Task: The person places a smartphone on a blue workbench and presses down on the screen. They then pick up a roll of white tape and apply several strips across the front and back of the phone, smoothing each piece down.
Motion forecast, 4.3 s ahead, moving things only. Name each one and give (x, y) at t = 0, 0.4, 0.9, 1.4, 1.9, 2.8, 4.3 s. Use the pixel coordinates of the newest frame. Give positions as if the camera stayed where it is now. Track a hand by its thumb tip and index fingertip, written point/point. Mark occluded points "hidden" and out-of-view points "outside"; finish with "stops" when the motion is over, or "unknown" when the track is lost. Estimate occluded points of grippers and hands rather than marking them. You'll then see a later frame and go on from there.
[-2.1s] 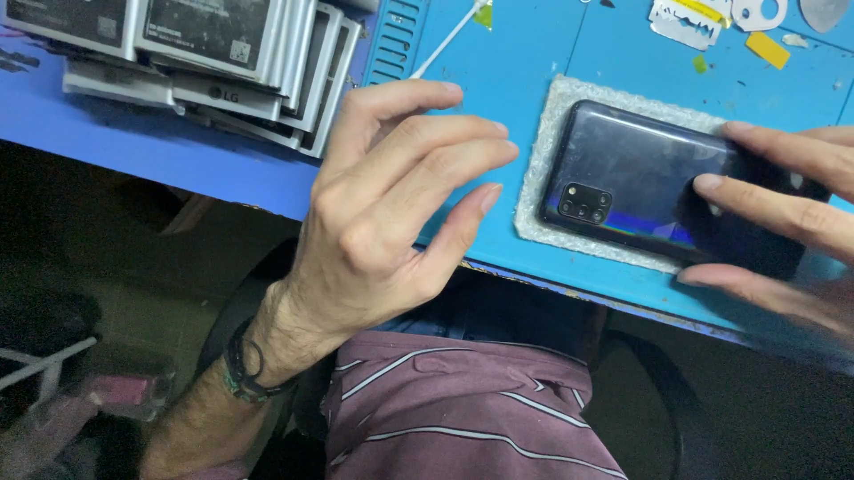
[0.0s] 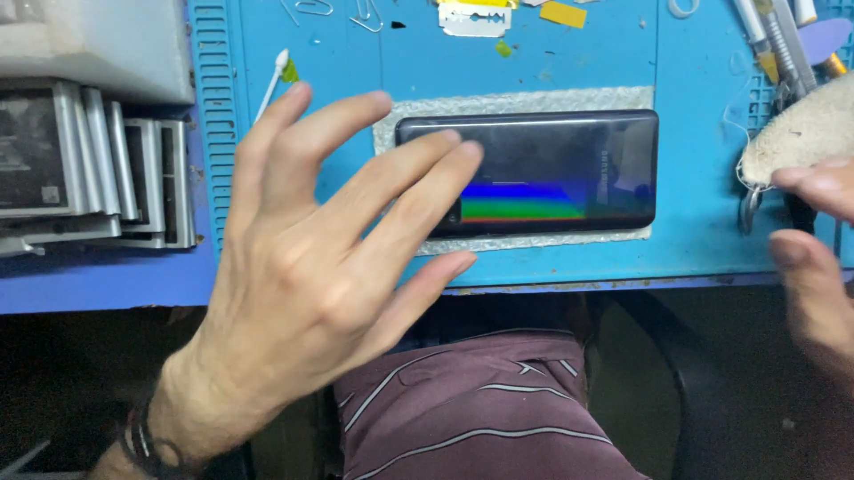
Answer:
dark blue Samsung smartphone: (526, 175) (563, 165) (568, 155) (564, 157) (544, 175) (527, 174) (468, 139)
left hand: (471, 239)/(467, 153) (572, 249)/(591, 99) (583, 244)/(595, 88) (628, 208)/(624, 67) (498, 251)/(467, 114) (515, 241)/(466, 116) (399, 220)/(375, 167)
right hand: (788, 228)/(786, 182) (749, 212)/(771, 183) (720, 202)/(730, 185) (738, 214)/(765, 169) (611, 244)/(600, 136) (579, 249)/(580, 76) (485, 250)/(436, 168)

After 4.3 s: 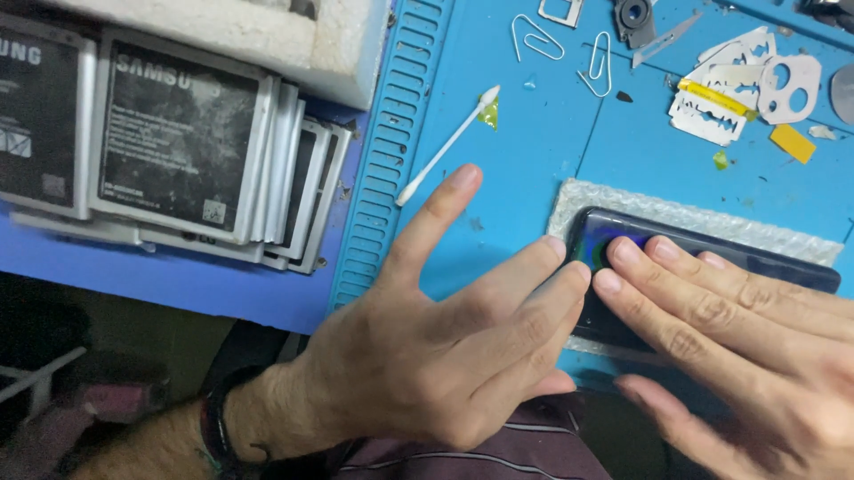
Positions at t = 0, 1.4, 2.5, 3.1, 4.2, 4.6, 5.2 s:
dark blue Samsung smartphone: (697, 296) (690, 302) (725, 306) (725, 308) (695, 298) (701, 299) (707, 306)
left hand: (598, 364)/(576, 287) (699, 454)/outside (758, 420)/(806, 362) (780, 403)/outside (749, 384)/(791, 371) (768, 386)/(789, 374) (768, 389)/(790, 369)
right hand: (630, 381)/(608, 280) (809, 406)/(835, 379) (742, 428)/(789, 375) (794, 430)/(796, 383) (818, 465)/(806, 361) outside outside/(805, 418)

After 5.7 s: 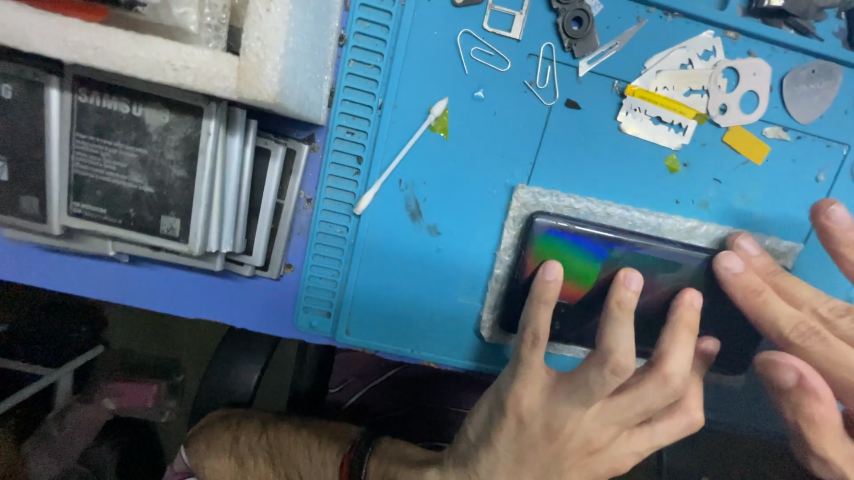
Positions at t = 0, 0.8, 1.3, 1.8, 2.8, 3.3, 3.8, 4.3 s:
dark blue Samsung smartphone: (640, 295) (641, 303) (640, 300) (647, 296) (637, 299) (633, 306) stops
left hand: (694, 369)/(696, 338) (682, 384)/(682, 335) (659, 371)/(684, 341) (664, 367)/(708, 342) (494, 370)/(523, 291) (544, 377)/(534, 202) (562, 441)/(513, 245) (529, 464)/(495, 342)
right hand: (782, 357)/(730, 266) (634, 322)/(574, 178) (690, 311)/(646, 222) unknown

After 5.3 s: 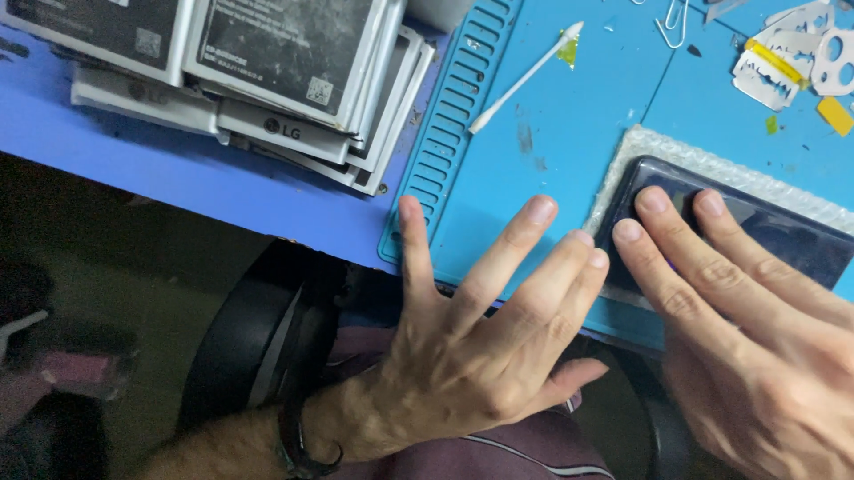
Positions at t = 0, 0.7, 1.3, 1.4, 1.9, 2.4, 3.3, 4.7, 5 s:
dark blue Samsung smartphone: (727, 253) (732, 258) (721, 255) (727, 259) (740, 267) (719, 260) (715, 259) (709, 262) (702, 257)
left hand: (616, 355)/(606, 260) (612, 393)/(607, 271) (671, 431)/(684, 383) (640, 418)/(656, 363) (715, 319)/(737, 332) (692, 323)/(758, 305) (771, 321)/(748, 303) (675, 317)/(741, 306) (665, 316)/(736, 302)
right hand: (702, 303)/(628, 230) (697, 317)/(631, 240) (728, 320)/(664, 240) (755, 318)/(713, 243) (729, 435)/(687, 377) (591, 369)/(647, 339) (785, 405)/(819, 359) (775, 428)/(776, 342) (727, 451)/(754, 351)

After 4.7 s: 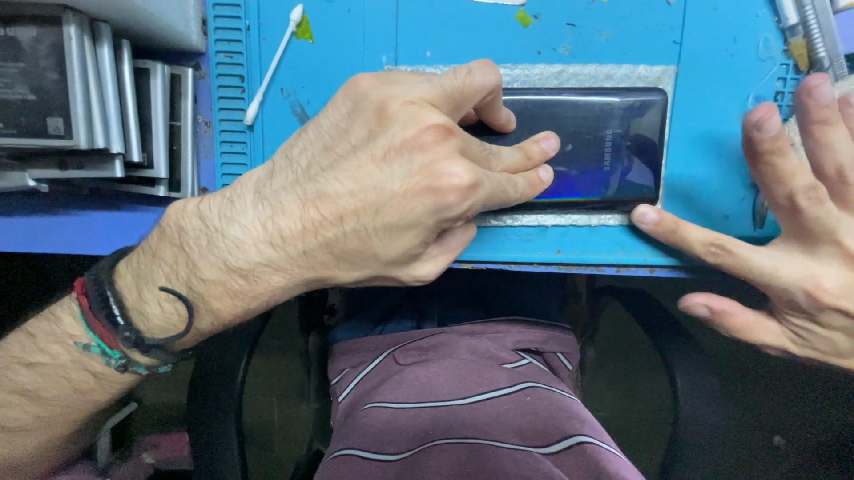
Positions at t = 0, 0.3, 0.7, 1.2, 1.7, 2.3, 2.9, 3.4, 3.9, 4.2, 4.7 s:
dark blue Samsung smartphone: (539, 149) (535, 148) (538, 145) (537, 148) (543, 145) (533, 141) (534, 144) (547, 142) (547, 149) (534, 148) (550, 136)
left hand: (481, 203)/(541, 173) (481, 206)/(535, 170) (502, 188)/(534, 171) (506, 204)/(554, 165) (580, 274)/(586, 251) (558, 224)/(569, 181) (556, 218)/(570, 161) (601, 235)/(605, 128) (573, 194)/(591, 140) (576, 189)/(591, 122) (646, 227)/(664, 30)
right hand: (693, 301)/(653, 209) (629, 333)/(602, 218) (548, 313)/(497, 204) (763, 272)/(753, 184) (651, 168)/(616, 131) (520, 128)/(426, 140) unknown

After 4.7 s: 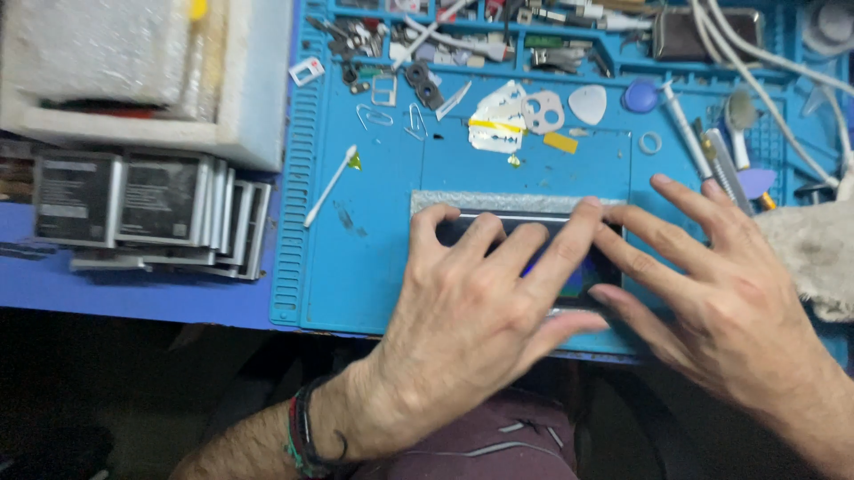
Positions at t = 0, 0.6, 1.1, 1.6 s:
left hand: (595, 333)/(589, 209) (583, 317)/(560, 221) (584, 316)/(566, 223) (586, 315)/(577, 222)
right hand: (602, 294)/(595, 232) (594, 323)/(612, 189) (598, 319)/(617, 244) (654, 366)/(658, 316)

